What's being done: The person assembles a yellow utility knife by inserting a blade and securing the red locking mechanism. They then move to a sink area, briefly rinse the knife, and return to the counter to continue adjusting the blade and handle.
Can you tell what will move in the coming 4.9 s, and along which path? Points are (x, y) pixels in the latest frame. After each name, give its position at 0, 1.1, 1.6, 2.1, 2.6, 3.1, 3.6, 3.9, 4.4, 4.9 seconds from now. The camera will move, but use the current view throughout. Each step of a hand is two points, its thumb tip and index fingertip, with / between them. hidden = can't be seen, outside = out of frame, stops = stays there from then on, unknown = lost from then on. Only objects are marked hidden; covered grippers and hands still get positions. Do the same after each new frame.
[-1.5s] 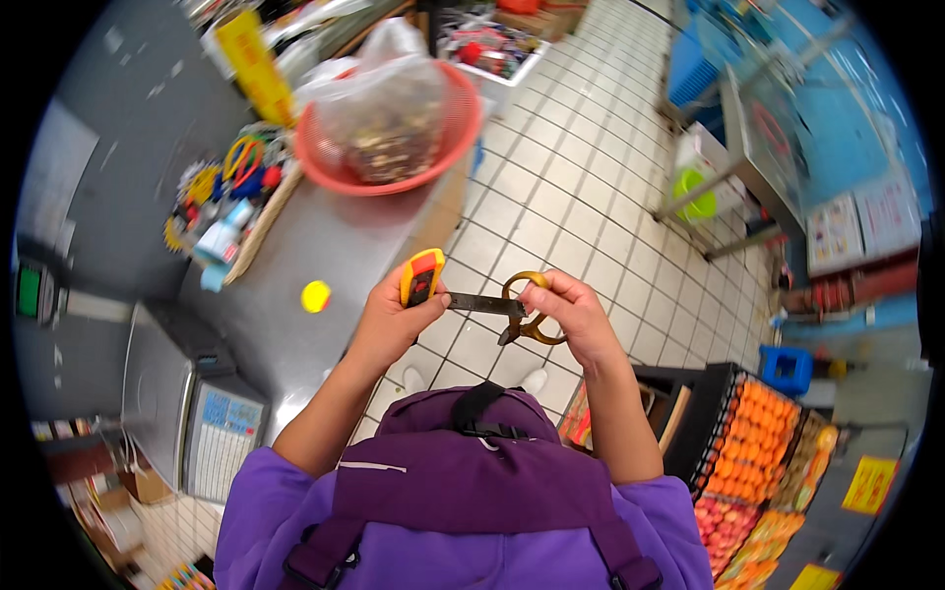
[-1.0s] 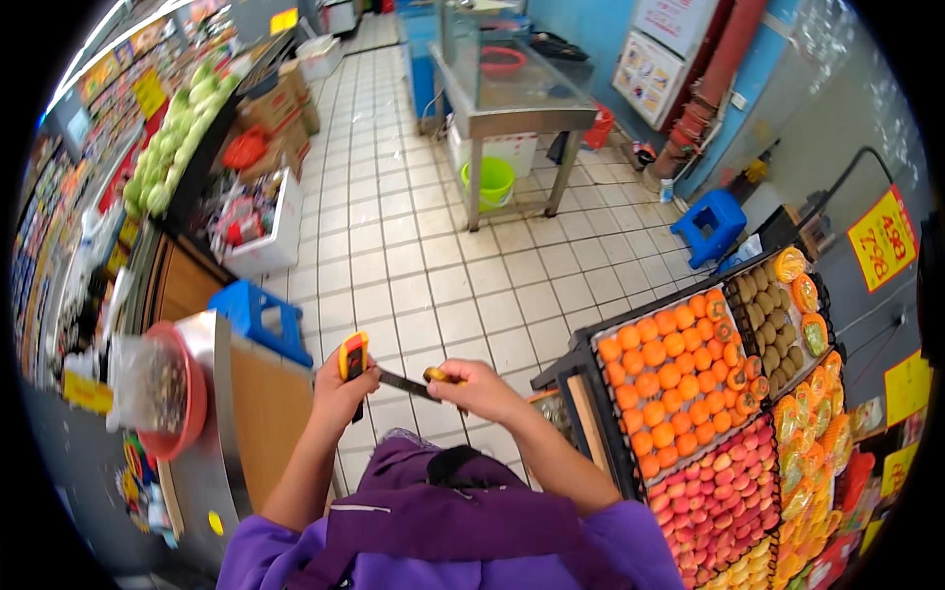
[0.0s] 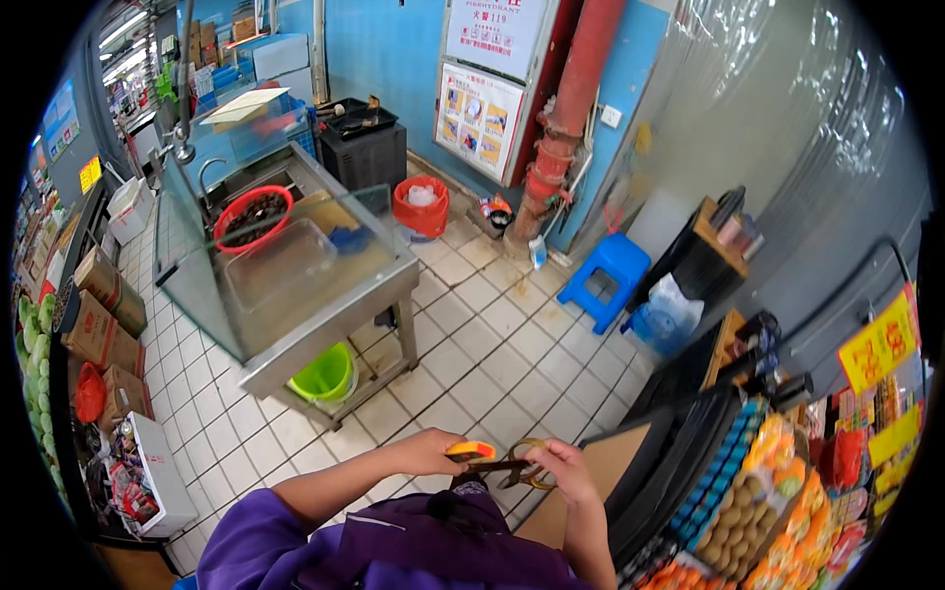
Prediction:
yellow utility knife: (470, 451) (425, 134) (369, 185) (329, 201) (328, 171) (335, 131) (364, 116) (404, 119) (446, 107) (482, 95)
gold-handled scissors: (527, 465) (525, 182) (399, 168) (354, 166) (368, 146) (358, 124) stops
loose dark knife blade: (498, 466) (433, 128) (357, 178) (314, 195) (319, 168) (333, 131) (372, 116) (424, 119) (454, 119) (490, 106)
left hand: (463, 468)/(465, 457) (438, 133)/(433, 135) (374, 177)/(369, 183) (333, 196)/(329, 200) (331, 170)/(328, 173) (342, 132)/(337, 133) (374, 118)/(371, 120) (413, 120)/(410, 122) (454, 110)/(451, 110) (490, 98)/(485, 100)
right hand: (533, 451)/(530, 455) (519, 164)/(516, 160) (409, 135)/(404, 130) (364, 148)/(359, 146) (372, 129)/(370, 128) (359, 121)/(356, 116) (380, 111)/(377, 116) (423, 117)/(423, 120) (465, 118)/(463, 121) (503, 108)/(498, 109)

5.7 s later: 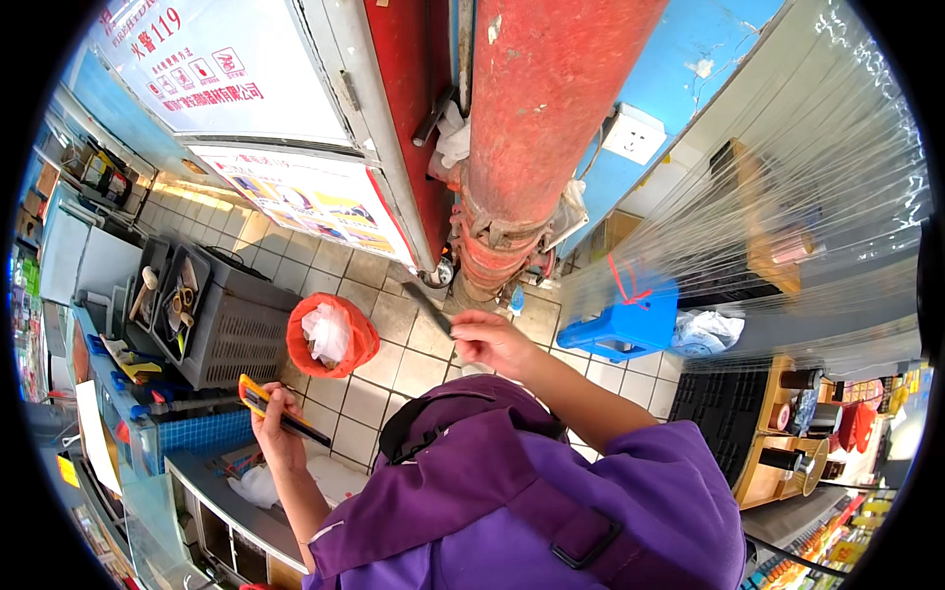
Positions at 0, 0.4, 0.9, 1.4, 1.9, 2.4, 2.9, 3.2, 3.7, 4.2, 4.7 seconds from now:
yellow utility knife: (266, 404) (247, 404) (263, 385) (274, 391) (282, 428) (264, 531) (243, 573) (228, 569) (235, 574) (233, 569) (231, 562)
loose dark knife blade: (430, 308) (537, 290) (676, 137) (639, 115) hidden hidden hidden hidden hidden hidden hidden
left hand: (276, 391)/(273, 384) (253, 388)/(253, 386) (271, 370)/(270, 368) (282, 379)/(278, 373) (296, 443)/(275, 422) (259, 553)/(253, 553) (245, 579)/(244, 571) (225, 571)/(223, 564) (241, 585)/(233, 573) (237, 579)/(230, 567) (222, 560)/(230, 560)
right hand: (460, 330)/(455, 324) (551, 307)/(550, 306) (673, 135)/(674, 132) (672, 138)/(671, 127) (336, 369)/(306, 354) (271, 519)/(268, 512) (236, 565)/(241, 566) (221, 561)/(228, 559) (208, 556)/(215, 553) (220, 564)/(223, 561) (218, 554)/(225, 553)

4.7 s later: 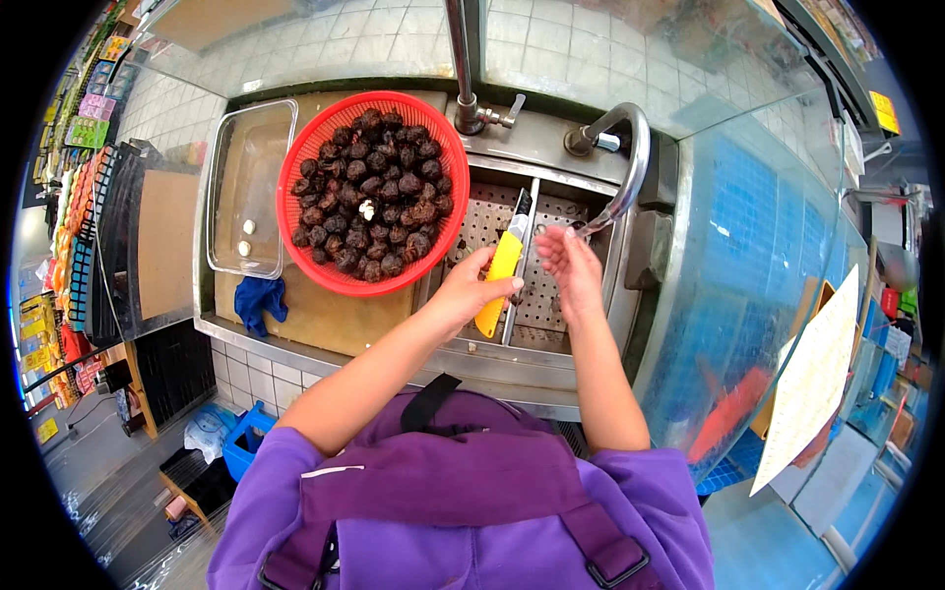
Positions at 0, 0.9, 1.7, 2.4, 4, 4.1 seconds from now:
yellow utility knife: (502, 273) (467, 282) (446, 297) (417, 341) (483, 330) (483, 332)
dark water chestnut: (579, 229) (567, 303) stops
left hand: (520, 279)/(513, 260) (469, 264)/(496, 259) (437, 293)/(456, 274) (407, 335)/(416, 320) (426, 217)/(436, 193) (426, 216)/(434, 193)
right hand: (569, 228)/(555, 226) (604, 138)/(607, 132) (474, 315)/(466, 298) (415, 352)/(421, 329) (506, 299)/(480, 287) (506, 299)/(481, 286)

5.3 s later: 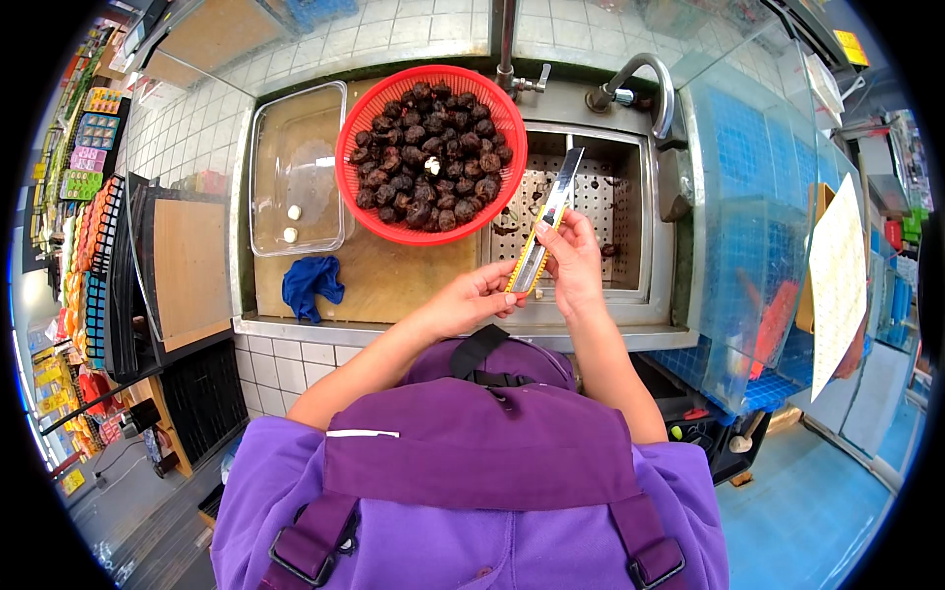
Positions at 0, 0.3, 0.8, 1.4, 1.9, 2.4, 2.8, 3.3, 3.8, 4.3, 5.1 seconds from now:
yellow utility knife: (539, 243) (541, 229) (541, 230) (529, 243) (495, 334) (389, 391) (261, 420) (154, 400) (117, 292) (102, 178) (127, 51)
left hand: (514, 297)/(526, 264) (516, 294)/(527, 262) (488, 311)/(493, 284) (353, 383)/(354, 380) (479, 301)/(497, 290) (359, 373)/(374, 362) (243, 423)/(252, 404) (145, 407)/(147, 392) (109, 299)/(114, 285) (101, 175)/(107, 167) (126, 47)/(131, 43)
right hand: (541, 225)/(552, 213) (552, 218)/(554, 206) (554, 216)/(547, 202) (547, 221)/(534, 207) (503, 315)/(493, 307) (396, 388)/(387, 367) (273, 420)/(275, 419) (164, 401)/(168, 397) (123, 288)/(129, 289) (114, 154)/(118, 155) (133, 44)/(137, 43)

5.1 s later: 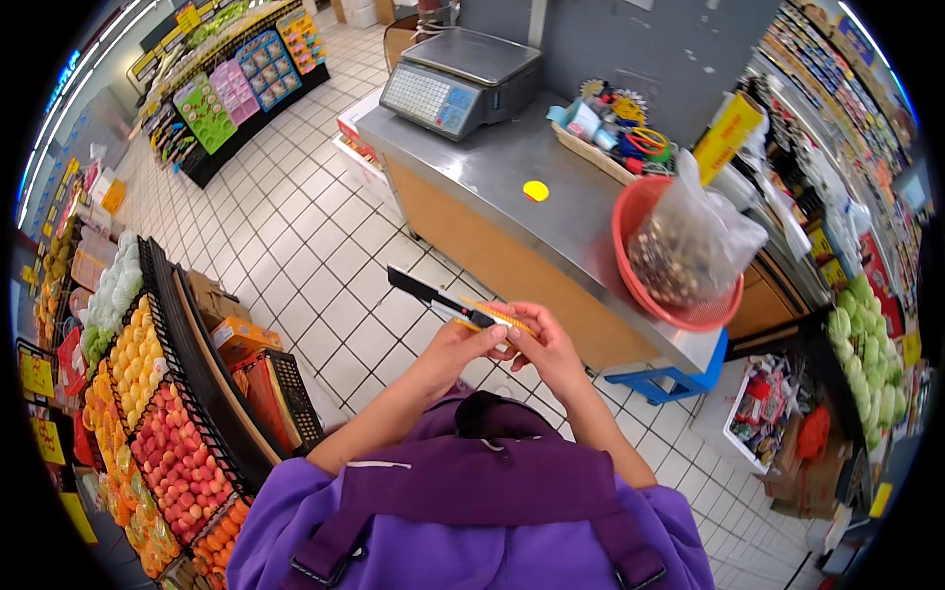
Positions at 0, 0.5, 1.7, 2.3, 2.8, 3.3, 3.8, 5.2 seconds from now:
yellow utility knife: (480, 317) (487, 145) (514, 120) (511, 148) (507, 168) stops
red and yellow scissors: (644, 146) (644, 146) (642, 144) (592, 164) (525, 216) (525, 214) (527, 205) (528, 193)
left hand: (498, 329)/(511, 314) (482, 125)/(508, 143) (521, 119)/(523, 121) (517, 148)/(521, 151) (513, 170)/(516, 171) (514, 170)/(517, 171) (518, 180)/(521, 177) (515, 174)/(519, 165)
right hand: (515, 333)/(513, 310) (490, 148)/(503, 151) (647, 157)/(649, 149) (584, 156)/(598, 168) (521, 204)/(520, 240) (521, 201)/(516, 237) (520, 193)/(512, 226) (527, 183)/(517, 207)

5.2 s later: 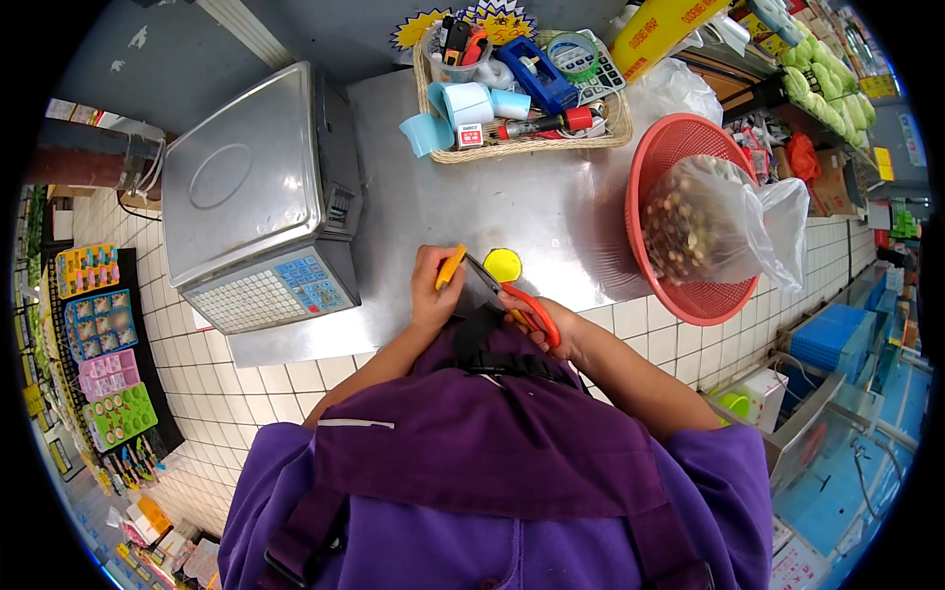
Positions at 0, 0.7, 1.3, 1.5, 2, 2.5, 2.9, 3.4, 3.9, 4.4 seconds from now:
yellow utility knife: (450, 265) (433, 259) (438, 261) (438, 262) (429, 263) (434, 246) (452, 257) (448, 257) (445, 242) (413, 230)
red and yellow scissors: (512, 299) (489, 297) (499, 292) (497, 295) (492, 296) (496, 291) (492, 302) (487, 306) (497, 281) (558, 240)
left hand: (458, 266)/(452, 253) (449, 255)/(447, 241) (452, 258)/(447, 240) (453, 259)/(447, 241) (444, 257)/(439, 241) (451, 238)/(445, 227) (473, 240)/(457, 253) (471, 237)/(458, 251) (470, 228)/(462, 240) (403, 197)/(416, 220)
right hand: (500, 290)/(512, 320) (477, 302)/(508, 313) (490, 280)/(493, 313) (494, 277)/(490, 312) (487, 279)/(486, 311) (478, 278)/(491, 310) (476, 279)/(483, 303) (463, 281)/(476, 302) (496, 255)/(489, 284) (552, 256)/(572, 249)

